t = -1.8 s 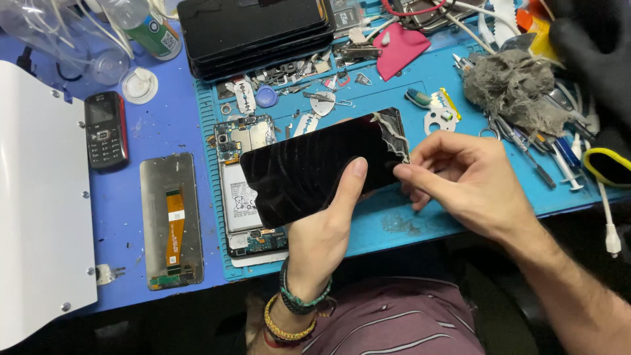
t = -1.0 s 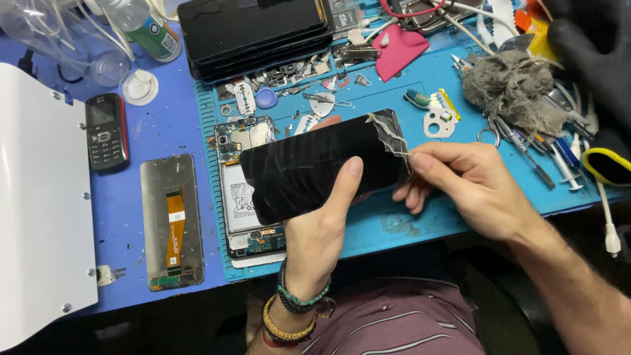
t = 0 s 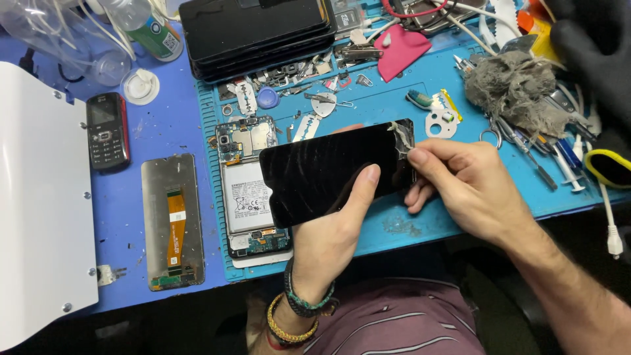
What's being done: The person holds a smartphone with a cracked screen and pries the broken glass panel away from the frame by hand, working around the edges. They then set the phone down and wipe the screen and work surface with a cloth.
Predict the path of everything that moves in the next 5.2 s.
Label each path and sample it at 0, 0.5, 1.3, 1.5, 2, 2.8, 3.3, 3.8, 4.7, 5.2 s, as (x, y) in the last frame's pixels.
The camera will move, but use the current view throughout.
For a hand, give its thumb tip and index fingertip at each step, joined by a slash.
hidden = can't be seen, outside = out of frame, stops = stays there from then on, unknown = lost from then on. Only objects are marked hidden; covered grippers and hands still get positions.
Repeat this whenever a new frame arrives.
strip of whitish adhesive residue: (402, 139) (404, 140) (411, 143) (405, 140) (410, 140) (407, 137) (406, 138) (406, 139) (412, 136) (421, 143)
left hand: (371, 173)/(359, 137) (374, 174)/(365, 138) (384, 184)/(381, 173) (379, 180)/(377, 171) (382, 180)/(378, 170) (370, 177)/(369, 170) (370, 177)/(374, 178) (367, 177)/(368, 173) (373, 181)/(375, 169) (381, 187)/(380, 178)
right hand: (415, 159)/(406, 175) (414, 161)/(404, 173) (410, 172)/(417, 180) (415, 161)/(410, 176) (415, 162)/(410, 174) (428, 156)/(416, 184) (417, 164)/(415, 183) (410, 168)/(406, 184) (434, 148)/(416, 178) (416, 165)/(414, 161)

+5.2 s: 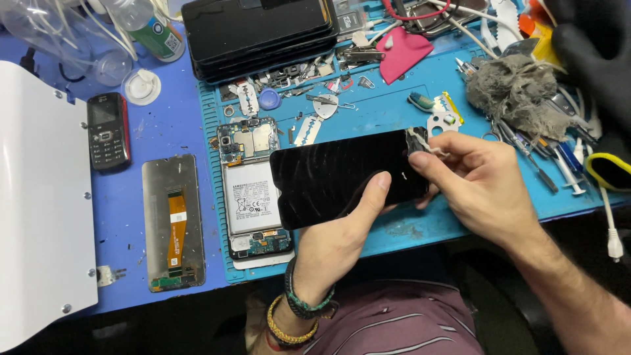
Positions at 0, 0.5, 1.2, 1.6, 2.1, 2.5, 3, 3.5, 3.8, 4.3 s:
black phone screen panel: (350, 178) (349, 178) (350, 181) (345, 179) (349, 181) (337, 171) (328, 163) (330, 170) (333, 171) (340, 174)
strip of whitish adhesive residue: (423, 143) (396, 166) (400, 163) (417, 144) (417, 144) (418, 145) (418, 145) (420, 161) hidden hidden
left hand: (383, 187)/(381, 177) (381, 184)/(384, 180) (383, 187)/(385, 188) (375, 182)/(375, 173) (381, 185)/(380, 178) (365, 177)/(368, 161) (355, 168)/(360, 155) (362, 172)/(362, 161) (365, 173)/(364, 165) (375, 174)/(368, 159)
right hand: (417, 165)/(416, 161) (411, 178)/(412, 168) (413, 170)/(408, 165) (460, 153)/(417, 154) (431, 158)/(414, 162) (450, 140)/(421, 135) (416, 155)/(427, 141) (426, 173)/(438, 156) (446, 182)/(425, 170) (393, 199)/(409, 124)

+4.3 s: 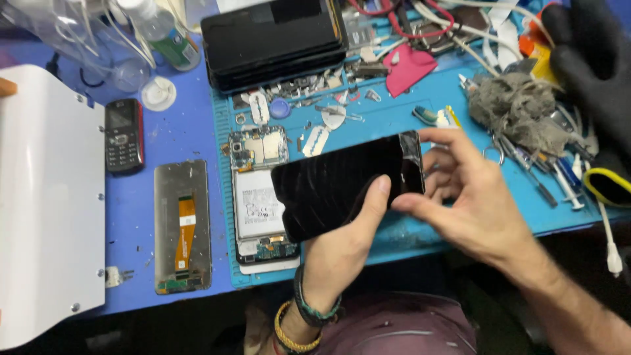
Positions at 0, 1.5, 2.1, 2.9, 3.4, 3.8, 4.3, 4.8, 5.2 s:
left hand: (383, 186)/(376, 172) (361, 178)/(370, 179) (365, 181)/(368, 169) (363, 180)/(369, 181) (374, 182)/(370, 179) (380, 184)/(375, 184) (384, 184)/(380, 180) stops
right hand: (400, 211)/(416, 139) (422, 186)/(408, 164) (428, 174)/(417, 135) (429, 182)/(420, 162) (569, 147)/(563, 178) (563, 134)/(569, 162) (555, 136)/(562, 164) (551, 138)/(562, 165) (549, 138)/(559, 166)

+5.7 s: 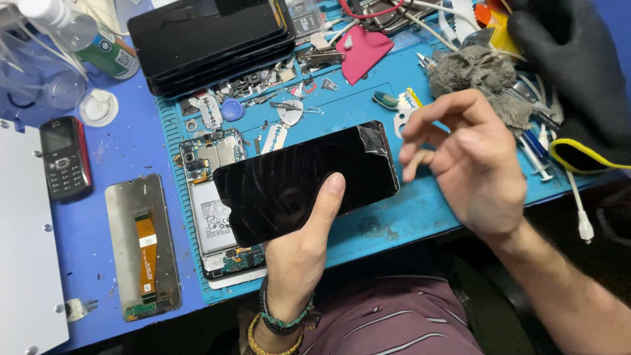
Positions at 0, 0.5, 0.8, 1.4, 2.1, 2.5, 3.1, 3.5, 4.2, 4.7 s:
black phone screen panel: (307, 183) (316, 188) (311, 189) (314, 191) (304, 187) (302, 185) (315, 189) (319, 190) (321, 191) (324, 189)
left hand: (337, 184)/(335, 182) (344, 190)/(341, 176) (337, 190)/(334, 172) (341, 191)/(340, 181) (333, 187)/(330, 178) (328, 183)/(329, 190) (342, 189)/(342, 177) (347, 192)/(349, 180) (345, 193)/(344, 180) (343, 196)/(347, 183)
right hand: (463, 137)/(434, 111) (384, 165)/(369, 134) (396, 157)/(372, 130) (393, 160)/(373, 133) (487, 118)/(460, 111) (408, 144)/(398, 143) (395, 173)/(402, 110) (390, 165)/(387, 135) (401, 154)/(391, 137) (400, 152)/(387, 142)

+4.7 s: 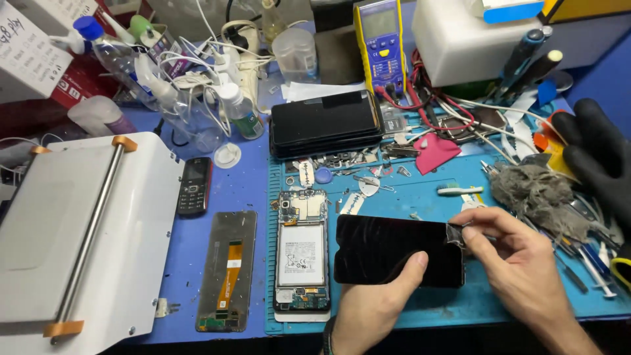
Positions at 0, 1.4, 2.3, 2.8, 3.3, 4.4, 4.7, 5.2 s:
left hand: (417, 261)/(418, 252) (418, 259)/(420, 244) (423, 262)/(422, 248) (425, 263)/(425, 260) (422, 262)/(422, 269) (416, 258)/(408, 239) (417, 258)/(408, 236) (412, 258)/(410, 247)
right hand: (466, 237)/(455, 226) (459, 244)/(451, 224) (454, 254)/(453, 227) (455, 247)/(453, 225) (454, 245)/(451, 226) (465, 240)/(449, 221) (457, 247)/(448, 219) (497, 236)/(457, 221)

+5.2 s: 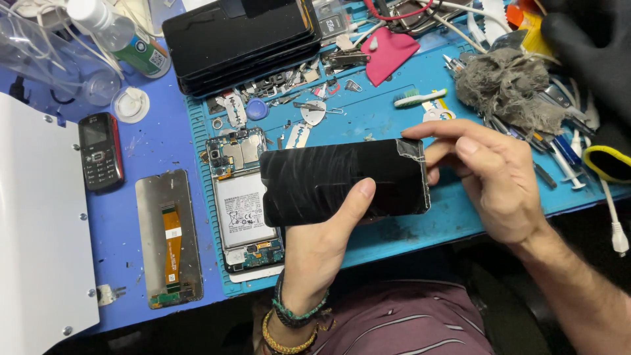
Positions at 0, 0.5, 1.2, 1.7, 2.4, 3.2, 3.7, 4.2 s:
black phone screen panel: (344, 182) (345, 183) (337, 182) (339, 182) (347, 187) (355, 189) stops
left hand: (366, 190)/(364, 176) (368, 191)/(363, 172) (361, 187)/(354, 174) (363, 188)/(357, 169) (373, 194)/(368, 167) (375, 198)/(376, 172) (376, 198)/(376, 174) (378, 200)/(381, 192)
right hand: (464, 144)/(418, 133) (437, 147)/(416, 126) (441, 139)/(441, 128) (451, 129)/(433, 129) (414, 175)/(405, 143) (422, 161)/(415, 147) (422, 162)/(413, 148) (420, 163)/(410, 150)

